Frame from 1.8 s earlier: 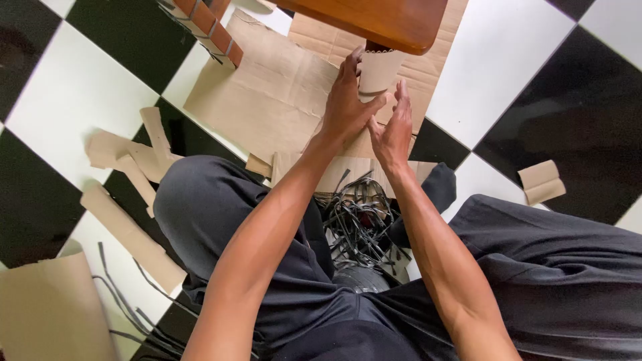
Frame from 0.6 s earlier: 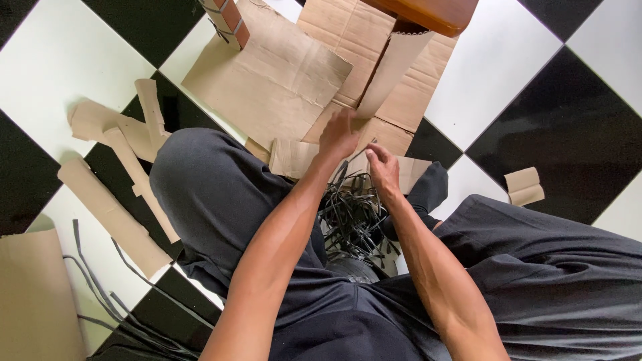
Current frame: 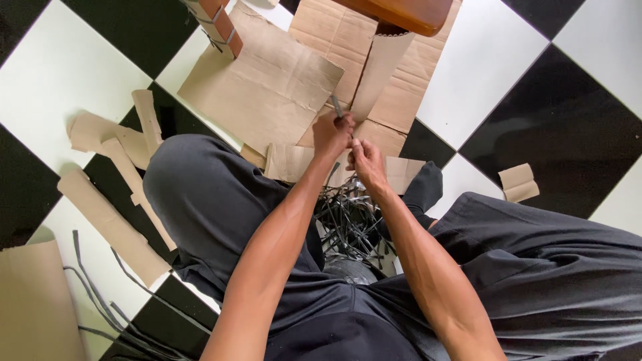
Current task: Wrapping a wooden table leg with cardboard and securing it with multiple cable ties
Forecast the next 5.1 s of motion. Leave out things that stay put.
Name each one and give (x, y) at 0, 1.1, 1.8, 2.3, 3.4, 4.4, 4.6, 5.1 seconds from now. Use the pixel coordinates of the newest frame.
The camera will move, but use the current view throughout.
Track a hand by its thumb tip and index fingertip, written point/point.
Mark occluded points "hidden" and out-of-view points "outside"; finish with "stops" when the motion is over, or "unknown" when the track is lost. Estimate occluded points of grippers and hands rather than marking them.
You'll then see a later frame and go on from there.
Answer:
curled cardboard sleeve: (379, 72) (383, 56) (382, 54) (386, 47) (391, 37) stops
gray-black plastic tie strip: (345, 122) (403, 43) (400, 103) (398, 113) (358, 47) (365, 61) (367, 65) (368, 66)
left hand: (350, 119)/(352, 119) (368, 61)/(357, 49) (368, 51)/(357, 26) (354, 17)/(353, 13) (347, 58)/(351, 54) (379, 96)/(377, 94) (380, 96)/(380, 91) (375, 105)/(375, 103)
right hand: (357, 139)/(348, 145) (402, 57)/(401, 29) (364, 37)/(381, 25) (367, 40)/(380, 31) (376, 60)/(394, 53) (379, 59)/(386, 60) (373, 59)/(378, 60) (370, 51)/(384, 63)

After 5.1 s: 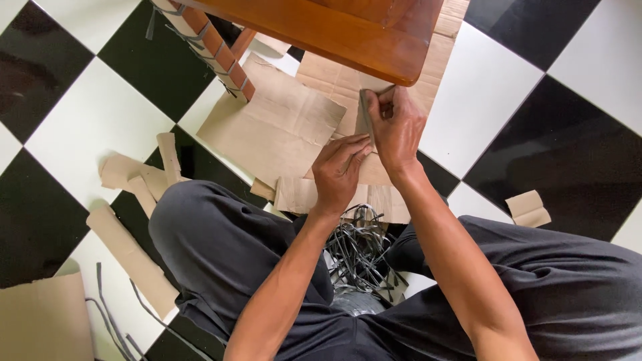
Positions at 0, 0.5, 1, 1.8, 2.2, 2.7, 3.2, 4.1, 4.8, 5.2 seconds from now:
gray-black plastic tie strip: (364, 108) (368, 110) (362, 109) (362, 106) (362, 102) (362, 108) (358, 106) (359, 105) (364, 95) (367, 101)
left hand: (371, 146)/(371, 143) (373, 148)/(374, 144) (376, 149)/(374, 145) (367, 149)/(363, 145) (369, 152)/(366, 148) (358, 121)/(360, 121) (344, 117)/(353, 113) (353, 101)/(346, 116) (342, 88)/(348, 88) (342, 78)/(345, 79)
right hand: (366, 94)/(380, 104) (370, 92)/(386, 105) (365, 120)/(365, 99) (370, 102)/(365, 106) (368, 97)/(370, 102) (359, 107)/(349, 104) (357, 106)/(349, 108) (362, 108)/(358, 112) (375, 97)/(370, 98) (381, 108)/(371, 111)

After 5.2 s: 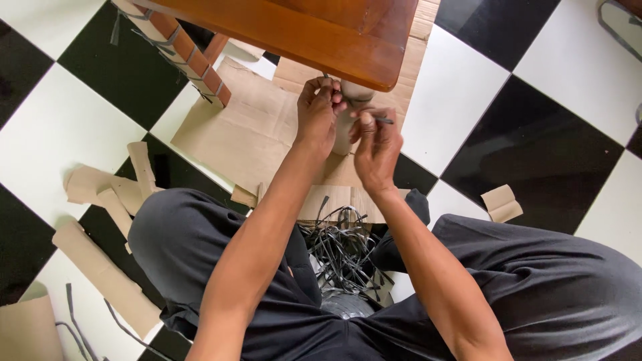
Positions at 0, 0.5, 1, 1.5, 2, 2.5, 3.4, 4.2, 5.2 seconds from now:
left hand: (327, 80)/(330, 81) (327, 80)/(330, 83) (327, 80)/(329, 84) (327, 86)/(328, 87) (342, 108)/(339, 104) (343, 112)/(346, 115) (349, 115)/(346, 114) (350, 113)/(353, 105) (333, 104)/(333, 90)
right hand: (368, 111)/(358, 114) (382, 97)/(371, 110) (352, 111)/(355, 124) (358, 116)/(355, 125) (360, 112)/(354, 120) (347, 123)/(344, 126) (353, 118)/(351, 126) (352, 112)/(349, 120) (393, 121)/(379, 124)

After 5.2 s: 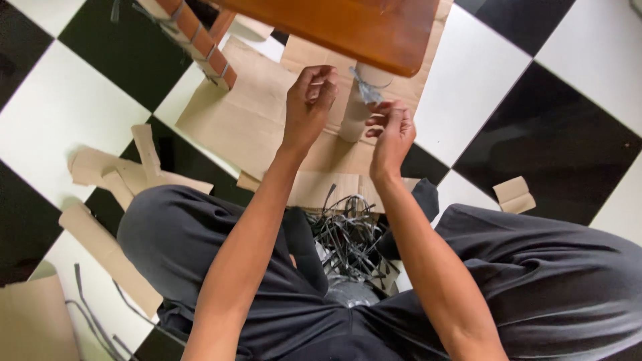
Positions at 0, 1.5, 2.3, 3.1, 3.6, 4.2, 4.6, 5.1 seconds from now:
curled cardboard sleeve: (360, 106) (360, 106) (373, 98) (368, 92) (363, 100) stops
gray-black plastic tie strip: hidden (339, 184) (397, 97) (383, 147) (385, 149) (331, 70) (352, 106) (351, 104)
left hand: (334, 86)/(335, 72) (341, 150)/(336, 134) (371, 108)/(345, 70) (344, 69)/(353, 66) (346, 65)/(350, 62) (322, 69)/(323, 70) (329, 82)/(329, 85) (330, 98)/(333, 96)
right hand: (396, 104)/(382, 108) (341, 170)/(335, 167) (399, 99)/(397, 91) (356, 92)/(374, 61) (359, 96)/(372, 65) (384, 99)/(374, 95) (366, 109)/(366, 101) (362, 106)/(358, 102)

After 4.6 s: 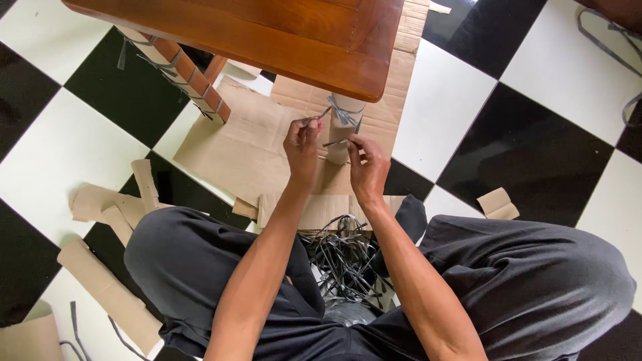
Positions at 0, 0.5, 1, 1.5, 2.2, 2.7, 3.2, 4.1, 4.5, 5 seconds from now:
gray-black plastic tie strip: (336, 141) (335, 140) (333, 133) (328, 136) (369, 130) (386, 165) (403, 179) stops
gray-black plastic tie strip: hidden hidden hidden hidden hidden (343, 223) (359, 204) (463, 149) (490, 108) (455, 128)
left hand: (315, 120)/(315, 122) (316, 134)/(319, 132) (331, 145)/(335, 144) (333, 144)/(335, 145) (326, 155)/(312, 136) (330, 225)/(329, 228) (336, 208)/(341, 202) (247, 132)/(251, 125) (202, 171)/(205, 160) (163, 252)/(177, 247)
right hand: (350, 142)/(349, 135) (346, 141)/(342, 137) (339, 136)/(338, 136) (334, 142)/(328, 132) (354, 149)/(354, 142) (409, 173)/(414, 174) (394, 201)/(414, 192) (471, 117)/(455, 124) (507, 112)/(493, 119) (474, 138)/(464, 137)

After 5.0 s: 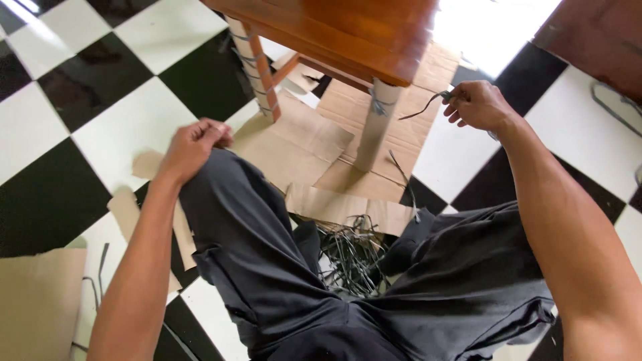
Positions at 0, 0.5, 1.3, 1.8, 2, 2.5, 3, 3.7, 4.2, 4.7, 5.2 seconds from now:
gray-black plastic tie strip: (441, 96) (464, 71) (462, 73) (445, 104) hidden hidden hidden (355, 107) (375, 121) (357, 117) (365, 127)
left hand: (224, 131)/(232, 132) (215, 173)/(231, 172) (253, 186)/(254, 188) (271, 177)/(265, 180) (288, 142)/(285, 146) (344, 120)/(346, 120) (363, 108)/(359, 111) (343, 110)/(339, 116) (346, 118)/(343, 123) (338, 124)/(337, 128) (340, 126)/(332, 132)
right hand: (454, 103)/(448, 104) (473, 70)/(476, 74) (467, 72)/(477, 78) (440, 103)/(440, 108) (426, 114)/(429, 115) (401, 112)/(401, 115) (393, 109)/(391, 116) (389, 135)/(388, 131) (378, 129)/(379, 130) (371, 120)/(367, 119) (370, 121)/(369, 121)

